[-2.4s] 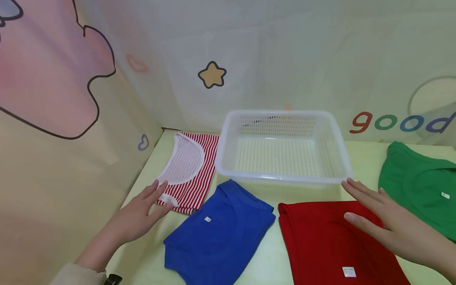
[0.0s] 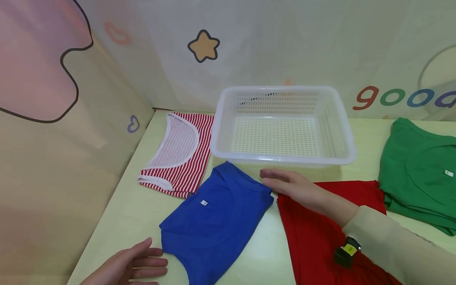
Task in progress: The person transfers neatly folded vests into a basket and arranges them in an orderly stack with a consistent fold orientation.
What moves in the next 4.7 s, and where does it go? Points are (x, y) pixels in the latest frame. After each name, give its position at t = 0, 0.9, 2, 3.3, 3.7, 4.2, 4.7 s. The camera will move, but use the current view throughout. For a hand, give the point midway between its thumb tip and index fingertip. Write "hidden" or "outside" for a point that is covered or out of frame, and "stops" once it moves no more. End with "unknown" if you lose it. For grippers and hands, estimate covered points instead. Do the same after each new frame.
folded blue vest: (216, 222) (215, 221) (214, 222) (213, 223) (211, 226) (206, 226) (207, 215)
left hand: (164, 241) (177, 241) (191, 235) (193, 225) (184, 222) (175, 219) (170, 206)
right hand: (262, 176) (253, 176) (243, 180) (238, 185) (240, 184) (239, 185) (248, 176)

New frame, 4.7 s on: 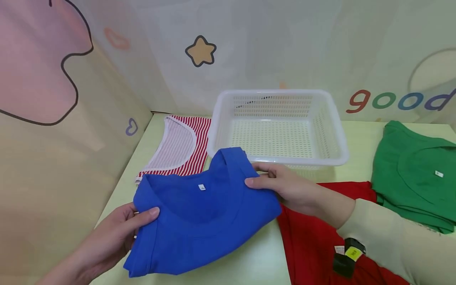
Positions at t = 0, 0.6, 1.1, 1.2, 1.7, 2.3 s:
folded blue vest: (204, 215) (229, 186) (256, 166) (261, 160) (278, 147) (282, 136)
left hand: (168, 207) (190, 176) (214, 153) (218, 149) (234, 132) (240, 120)
right hand: (244, 177) (274, 157) (300, 143) (305, 140) (323, 132) (328, 122)

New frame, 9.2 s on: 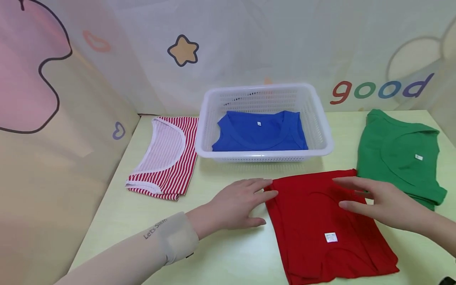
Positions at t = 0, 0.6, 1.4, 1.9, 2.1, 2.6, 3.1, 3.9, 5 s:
folded red vest: (327, 224) (327, 225) (309, 222) (306, 221) (306, 220) (303, 221) (294, 224) stops
left hand: (269, 203) (278, 208) (262, 214) (270, 207) (277, 204) (272, 213) (267, 232) (266, 201) (286, 196)
right hand: (331, 190) (328, 209) (306, 204) (310, 205) (318, 210) (311, 210) (296, 207) (297, 214) (291, 270)

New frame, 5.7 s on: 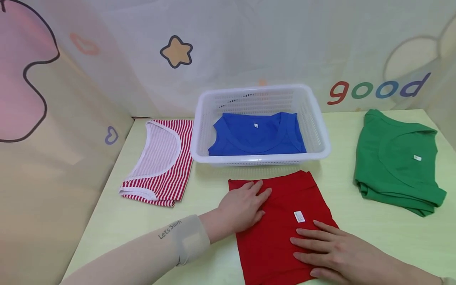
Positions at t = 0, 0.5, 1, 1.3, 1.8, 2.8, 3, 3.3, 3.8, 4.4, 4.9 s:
folded red vest: (284, 228) (284, 228) (287, 229) (286, 227) (280, 225) (274, 224) (274, 223) (274, 223) (274, 223) (271, 225) (269, 227)
left hand: (265, 198) (280, 192) (300, 197) (292, 194) (273, 191) (250, 186) (236, 182) (228, 188) (229, 193) (239, 200) (248, 205)
right hand: (296, 262) (289, 278) (271, 276) (275, 273) (289, 275) (308, 240) (323, 218) (332, 215) (328, 215) (313, 213) (298, 210)

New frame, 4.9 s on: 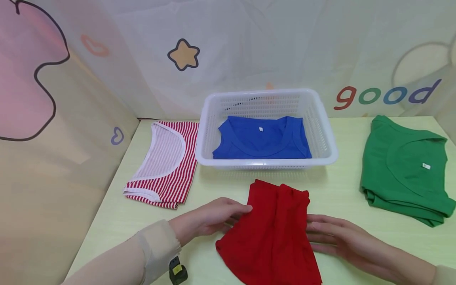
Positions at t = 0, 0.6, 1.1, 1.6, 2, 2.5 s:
folded red vest: (274, 233) (271, 234) (271, 234) (271, 231) (269, 230) (269, 213)
left hand: (252, 209) (262, 215) (260, 213) (241, 209) (233, 211) (225, 196)
right hand: (304, 216) (294, 214) (289, 212) (306, 207) (309, 204) (314, 183)

